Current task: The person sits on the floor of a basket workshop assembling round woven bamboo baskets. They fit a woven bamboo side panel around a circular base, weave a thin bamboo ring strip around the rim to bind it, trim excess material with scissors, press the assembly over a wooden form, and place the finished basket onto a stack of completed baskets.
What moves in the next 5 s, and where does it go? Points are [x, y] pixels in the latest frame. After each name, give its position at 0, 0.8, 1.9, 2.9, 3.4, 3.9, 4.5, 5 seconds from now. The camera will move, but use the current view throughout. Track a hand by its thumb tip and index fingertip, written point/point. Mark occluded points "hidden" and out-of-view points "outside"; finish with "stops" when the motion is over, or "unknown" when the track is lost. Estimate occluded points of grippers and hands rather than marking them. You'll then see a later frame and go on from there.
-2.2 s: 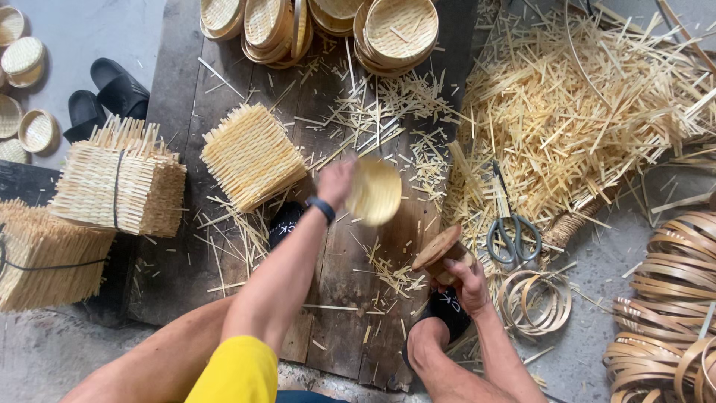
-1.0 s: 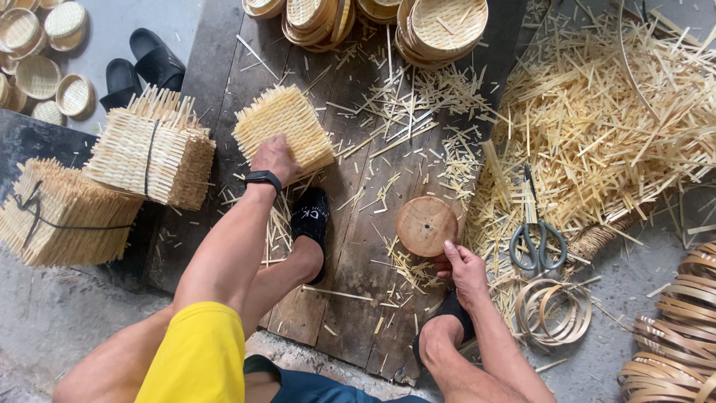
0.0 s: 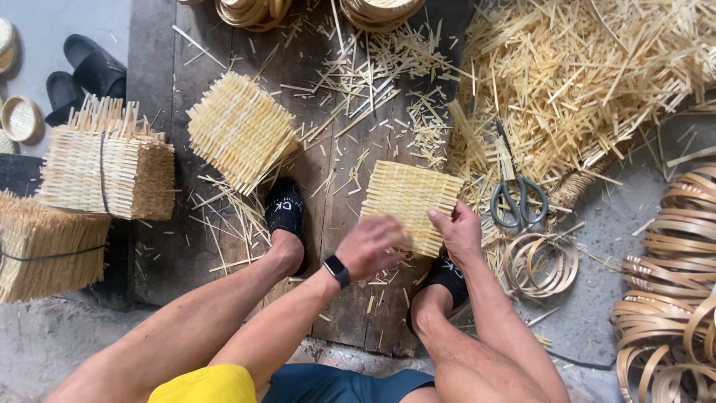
woven bamboo panel: [409, 205] [391, 199] [406, 204] stops
thin bamboo ring: hidden hidden [470, 269] [426, 233] [410, 193] [403, 198] stops
left hand: [398, 245]/[398, 226] [367, 198]/[357, 190] [460, 167]/[450, 215] [410, 169]/[394, 191] [380, 178]/[378, 175] [375, 187]/[371, 181] stops
right hand: [430, 212]/[434, 202] [455, 207]/[469, 202] [464, 225]/[465, 215] [479, 192]/[457, 207] [443, 196]/[447, 192] [435, 199]/[439, 193] [432, 197]/[447, 195] [433, 199]/[450, 195]

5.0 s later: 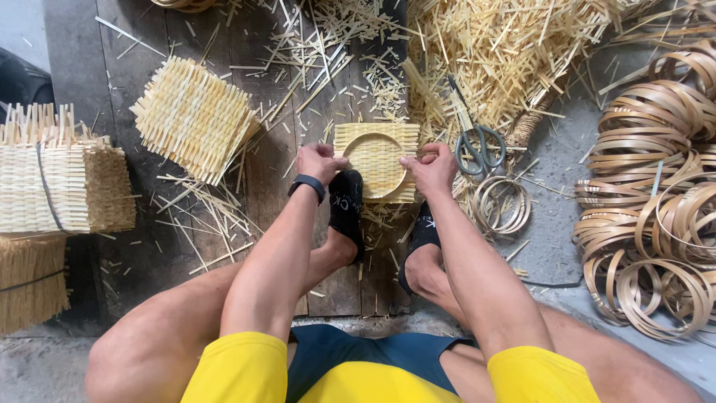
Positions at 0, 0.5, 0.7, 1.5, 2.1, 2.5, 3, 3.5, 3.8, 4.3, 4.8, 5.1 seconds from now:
round wooden form with handle: hidden hidden hidden hidden hidden [378, 125] [369, 155] [374, 161] [376, 163] stops
woven bamboo panel: [376, 162] [375, 159] [375, 158] [385, 153] [381, 155] [413, 142] [379, 128] [388, 134] stops
large metal scissors: [472, 132] [472, 132] [472, 132] [472, 132] [472, 132] [472, 132] [470, 134] [472, 167] [417, 192] [434, 174] [429, 160] [440, 161]
left hand: [346, 159]/[335, 155] [345, 157]/[341, 154] [346, 157]/[340, 154] [382, 131]/[380, 131] [383, 126]/[380, 132] [377, 150]/[381, 144] [389, 170]/[359, 140] [379, 186]/[388, 151] [381, 185]/[369, 149] [394, 185]/[381, 150] [400, 179]/[384, 149] [390, 178]/[370, 146]
right hand: [402, 161]/[418, 154] [405, 157]/[409, 155] [404, 159]/[408, 157] [380, 194]/[378, 208] [398, 150]/[406, 163] [544, 129]/[560, 133] [471, 167]/[483, 147] [447, 182]/[447, 195] [408, 204]/[410, 216] [433, 193]/[457, 185] [438, 175]/[457, 170] [448, 178]/[464, 166]

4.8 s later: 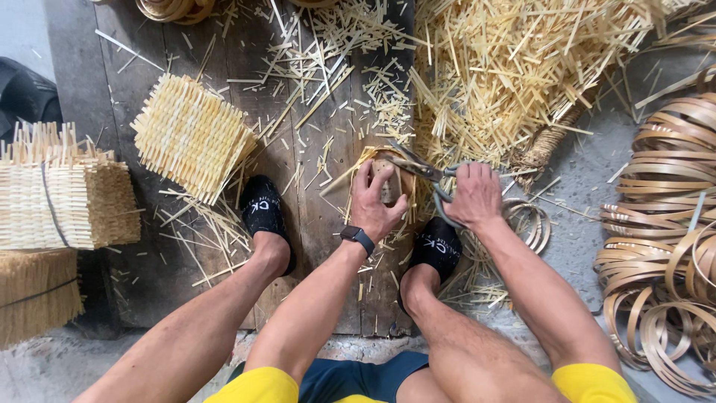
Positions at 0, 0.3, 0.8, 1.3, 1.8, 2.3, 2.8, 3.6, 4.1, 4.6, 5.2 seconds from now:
round wooden form with handle: [387, 185] [383, 180] [383, 185] [379, 186] [380, 184] [376, 182] [378, 182] [381, 185] [382, 185] [388, 200] [392, 189]
woven bamboo panel: [385, 166] [380, 163] [379, 168] [376, 169] [376, 169] [374, 168] [378, 173] [378, 176] [384, 177] [387, 194] [393, 193]
large metal scissors: [435, 178] [447, 180] [438, 176] [427, 171] [436, 174] [431, 174] [424, 172] [434, 171] [477, 150] stops
left hand: [403, 198]/[387, 167] [393, 196]/[372, 163] [382, 203]/[388, 170] [371, 206]/[390, 176] [386, 208]/[388, 168] [385, 200]/[368, 161] [377, 200]/[375, 161] [371, 202]/[395, 172] [384, 213]/[382, 172] [374, 178]/[369, 169] [365, 175]/[367, 178]
right hand: [447, 189]/[468, 185] [457, 192]/[475, 181] [451, 190]/[467, 180] [449, 186]/[462, 173] [447, 194]/[468, 175] [443, 193]/[463, 177] [443, 191]/[458, 177] [447, 187]/[466, 172] [470, 172]/[497, 167] [406, 182]/[409, 176] [416, 193]/[414, 195]

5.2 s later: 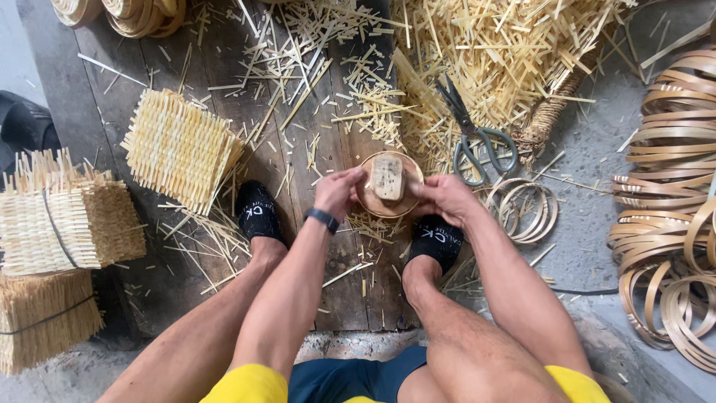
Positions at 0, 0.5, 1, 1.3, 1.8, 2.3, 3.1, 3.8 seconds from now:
round wooden form with handle: [388, 181] [388, 187] [404, 203] [394, 185] [410, 189] [399, 184] [373, 175] [367, 169]
woven bamboo panel: [389, 185] [388, 186] [394, 188] [385, 171] [343, 180] outside stops
left hand: [360, 170]/[363, 172] [367, 196]/[374, 195] [397, 190]/[388, 174] [382, 167]/[384, 161] [329, 135]/[333, 144] [350, 139]/[356, 152] [229, 170]/[204, 157] [201, 171]/[179, 177]
right hand: [412, 183]/[410, 186] [408, 195]/[409, 200] [384, 211]/[396, 196] [386, 195]/[400, 192] [426, 190]/[419, 196] [417, 188]/[405, 186] [397, 179]/[391, 180] [402, 185]/[399, 189]

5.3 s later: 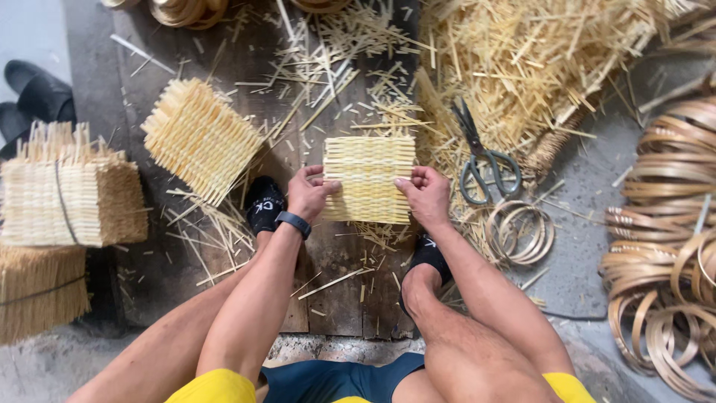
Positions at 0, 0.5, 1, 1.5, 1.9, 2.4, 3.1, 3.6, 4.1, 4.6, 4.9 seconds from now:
thin bamboo ring: hidden [514, 231] [521, 225] [410, 221] [393, 196] [401, 201] [375, 174] stops
left hand: [337, 184]/[321, 168] [318, 174]/[295, 163] [323, 151]/[292, 128] [382, 113]/[370, 167] [355, 120]/[373, 152] [369, 145]/[356, 172] [346, 158]/[343, 153] [346, 164]/[334, 155] [342, 176]/[324, 165] [341, 179]/[335, 172] [343, 176]/[336, 168]
right hand: [397, 180]/[406, 172] [533, 218]/[545, 211] [530, 195]/[529, 188] [393, 165]/[400, 157] [390, 156]/[394, 142] [446, 148]/[453, 187] [408, 170]/[413, 163] [407, 174]/[413, 167] [404, 169]/[412, 166] [401, 165]/[403, 165] [401, 171]/[406, 168]

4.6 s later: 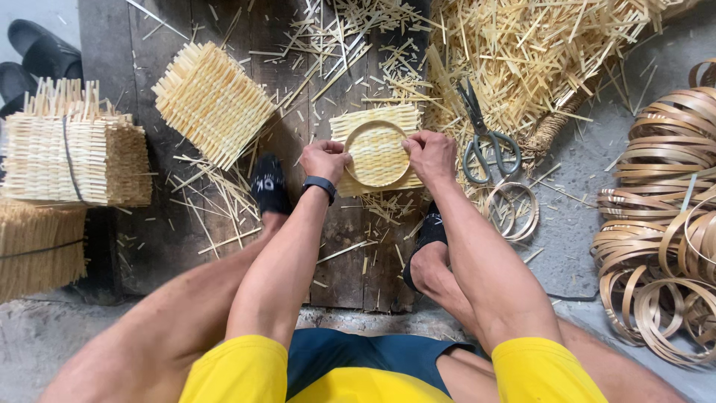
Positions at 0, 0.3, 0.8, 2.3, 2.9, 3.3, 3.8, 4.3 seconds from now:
round wooden form with handle: hidden hidden hidden hidden [384, 120] [379, 148] [384, 152] [390, 156]
large metal scissors: [483, 137] [483, 137] [483, 137] [483, 137] [483, 137] [487, 132] [480, 145] [456, 170]
woven bamboo panel: [376, 149] [379, 150] [379, 150] [386, 162] [409, 135] [376, 130] [391, 138] [391, 138]
left hand: [348, 154]/[342, 147] [350, 151]/[343, 143] [353, 152]/[346, 145] [388, 120]/[385, 129] [384, 156]/[384, 149] [393, 162]/[371, 132] [396, 173]/[399, 138] [392, 176]/[385, 138]
right hand: [407, 143]/[408, 143] [406, 149]/[411, 146] [410, 151]/[415, 147] [402, 142]/[409, 156] [520, 156]/[526, 156] [473, 174]/[495, 151] [449, 174]/[451, 192] [438, 198]/[452, 208]

